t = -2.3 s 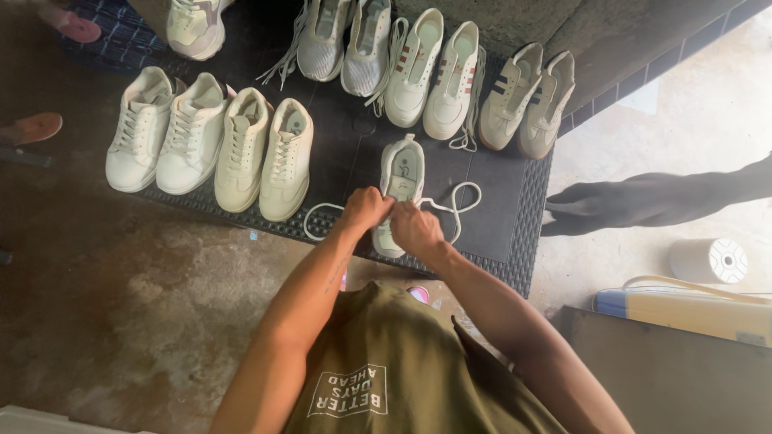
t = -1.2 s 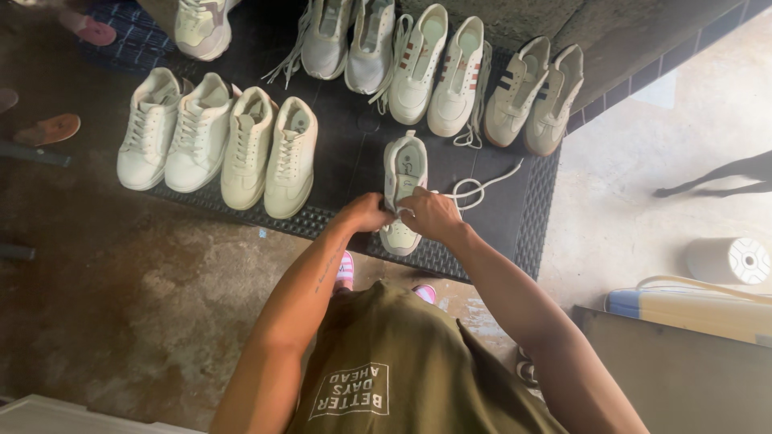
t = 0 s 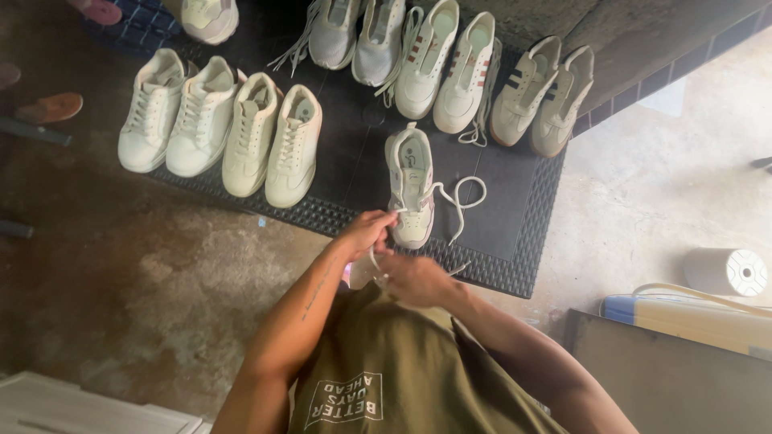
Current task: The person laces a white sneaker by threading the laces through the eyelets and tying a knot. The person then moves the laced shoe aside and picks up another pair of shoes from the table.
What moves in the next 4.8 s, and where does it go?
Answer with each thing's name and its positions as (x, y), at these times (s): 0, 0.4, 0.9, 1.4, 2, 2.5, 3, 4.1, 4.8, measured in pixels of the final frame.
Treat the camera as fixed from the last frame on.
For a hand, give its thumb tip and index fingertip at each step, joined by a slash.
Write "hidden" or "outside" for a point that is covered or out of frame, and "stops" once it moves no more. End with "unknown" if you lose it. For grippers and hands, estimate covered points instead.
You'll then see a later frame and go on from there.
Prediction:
white shoelace: (403, 212) (406, 209) (409, 231) (368, 205) (388, 228) (389, 226) (390, 219) (421, 202) (415, 207)
left hand: (394, 214)/(394, 229) (364, 250)/(355, 250) (404, 218)/(416, 220) (121, 105)/(134, 101) (389, 209)/(388, 202) (389, 202)/(389, 200) (392, 204)/(387, 194) (410, 190)/(393, 196) (414, 184)/(401, 198)
right hand: (389, 275)/(385, 269) (454, 244)/(448, 237) (411, 224)/(416, 216) (418, 225)/(416, 214) (407, 207)/(402, 197) (405, 204)/(402, 198) (405, 204)/(399, 196) (536, 159)/(546, 146) (426, 201)/(418, 196)

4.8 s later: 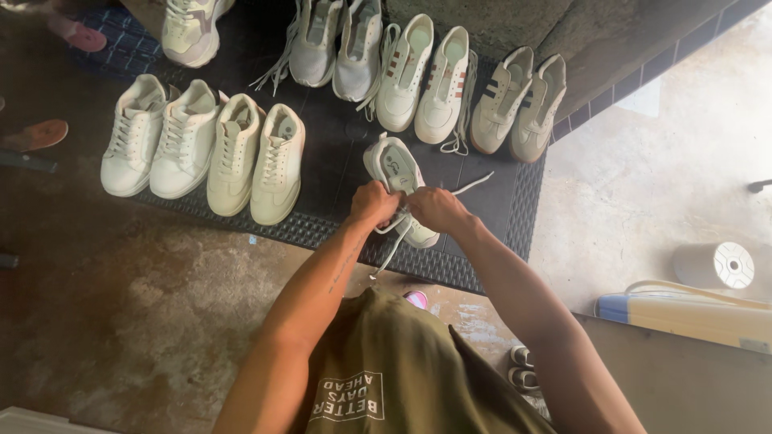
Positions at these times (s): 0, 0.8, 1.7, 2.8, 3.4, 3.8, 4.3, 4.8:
white shoelace: (404, 215) (412, 207) (397, 226) (408, 224) (426, 221) (425, 217) stops
left hand: (402, 192)/(389, 206) (398, 199)/(384, 214) (360, 272)/(358, 285) (352, 262)/(342, 267) (408, 216)/(411, 209) (416, 220)/(418, 210) (416, 221)/(418, 209) (420, 212)/(417, 206)
right hand: (414, 208)/(406, 204) (475, 193)/(471, 190) (403, 257)/(398, 250) (644, 147)/(625, 142) (435, 216)/(434, 209) (430, 215)/(428, 210) (431, 216)/(426, 205) (423, 202)/(424, 196)

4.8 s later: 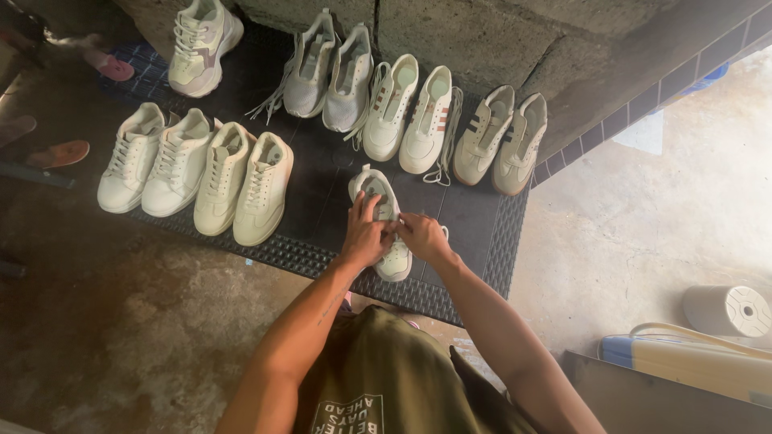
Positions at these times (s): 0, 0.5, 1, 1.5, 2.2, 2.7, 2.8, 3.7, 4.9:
white sneaker with mauve accents: (384, 224) (385, 232) (381, 230) (379, 230) (386, 228) (385, 228) (384, 228) (376, 236) (327, 249)
white shoelace: (394, 237) (372, 224) (366, 222) (361, 262) (384, 261) (384, 257) (385, 256) (372, 260) (302, 260)
left hand: (393, 235)/(391, 229) (182, 183)/(173, 177) (142, 165)/(138, 157) (296, 233)/(301, 215) (371, 244)/(369, 241) (379, 241)/(376, 239) (379, 239)/(375, 237) (368, 232)/(355, 231) (269, 276)/(283, 276)
right hand: (397, 226)/(399, 220) (406, 225)/(409, 226) (404, 224)/(403, 224) (398, 246)/(380, 236) (395, 241)/(388, 237) (393, 243)/(387, 239) (392, 243)/(386, 239) (381, 239)/(379, 238) (310, 290)/(299, 284)

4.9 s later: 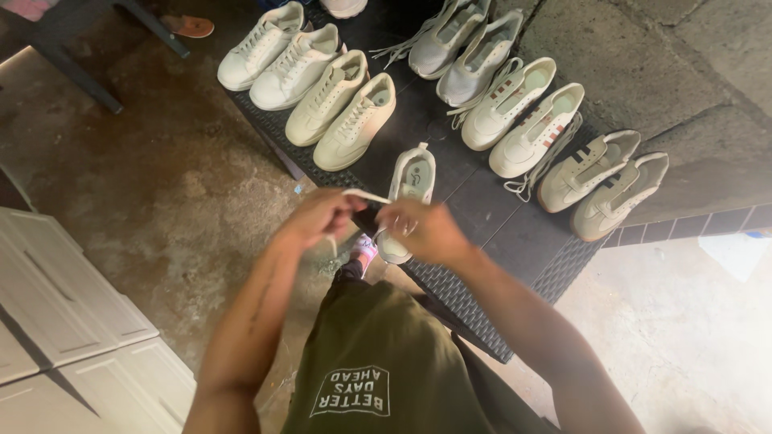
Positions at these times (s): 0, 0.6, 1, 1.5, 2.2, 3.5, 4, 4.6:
white shoelace: (386, 203) (389, 213) (407, 219) (407, 226) (416, 234) (415, 204) (399, 197) (441, 225)
left hand: (351, 202)/(362, 209) (331, 231)/(329, 241) (337, 225)/(329, 234) (368, 196)/(367, 180) (408, 217)/(416, 208) (369, 151)/(363, 147) (177, 58)/(194, 58) (434, 200)/(429, 197)
right hand: (390, 229)/(383, 219) (367, 260)/(356, 253) (562, 164)/(552, 147) (514, 245)/(504, 232) (422, 222)/(424, 232) (430, 209)/(434, 217) (427, 212)/(432, 213) (531, 145)/(513, 155)

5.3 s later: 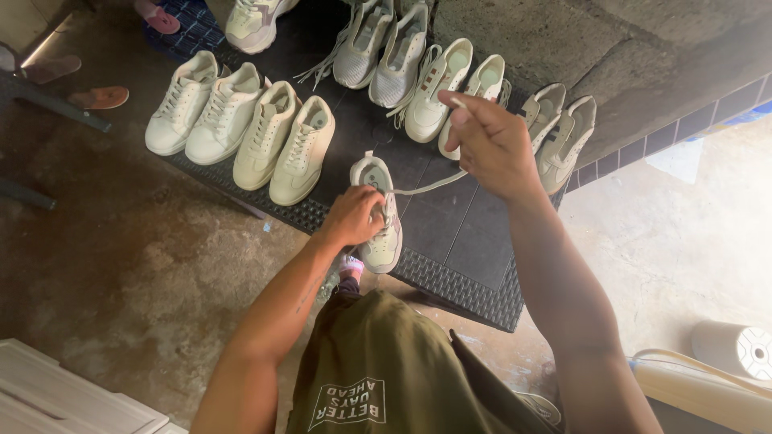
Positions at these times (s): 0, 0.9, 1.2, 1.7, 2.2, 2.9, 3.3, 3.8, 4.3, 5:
white shoelace: (398, 193) (393, 206) (384, 222) (382, 226) (383, 225) (382, 220) (381, 223) (381, 226) (382, 223) (360, 208)
left hand: (378, 216)/(378, 206) (386, 210)/(389, 196) (377, 209)/(379, 191) (370, 222)/(372, 213) (375, 221)/(370, 216) (374, 221)/(374, 214) (375, 216)/(369, 212) (377, 216)/(376, 215) (383, 218)/(373, 206) (71, 163)/(100, 160)
right hand: (461, 109)/(443, 100) (402, 128)/(401, 119) (396, 219)/(392, 210) (388, 219)/(388, 212) (388, 217)/(388, 211) (381, 219)/(387, 196) (385, 213)/(393, 204) (389, 212)/(394, 208) (390, 219)/(387, 198) (394, 228)/(383, 198)

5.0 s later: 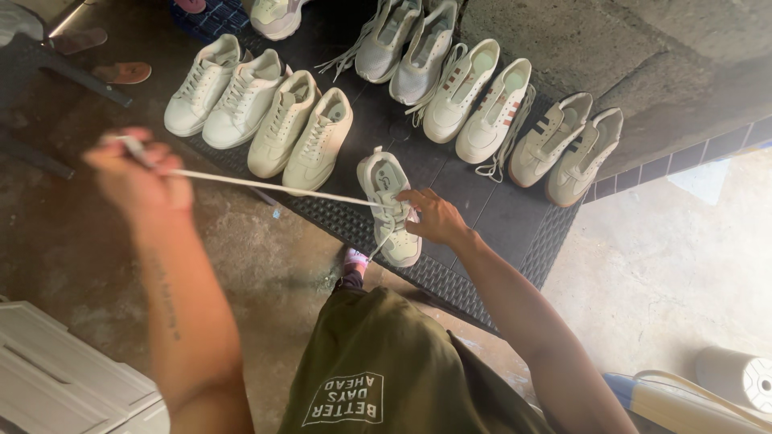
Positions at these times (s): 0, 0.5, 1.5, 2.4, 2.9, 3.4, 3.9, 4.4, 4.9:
white shoelace: (376, 205) (380, 222) (386, 225) (401, 208) (407, 208) (392, 215) (386, 216) (405, 229) (393, 227)
left hand: (98, 138)/(127, 136) (353, 214)/(352, 208) (379, 213)/(376, 206) (384, 202)/(374, 202) (393, 196)/(384, 209) (355, 234)/(362, 247) (353, 259)/(353, 268) (373, 210)/(374, 193) (396, 206)/(392, 205)
right hand: (408, 227)/(399, 197) (386, 202)/(381, 188) (390, 213)/(382, 208) (544, 123)/(539, 127) (591, 113)/(578, 106) (387, 264)/(374, 257) (392, 252)/(385, 240) (573, 174)/(569, 166) (437, 245)/(430, 236)

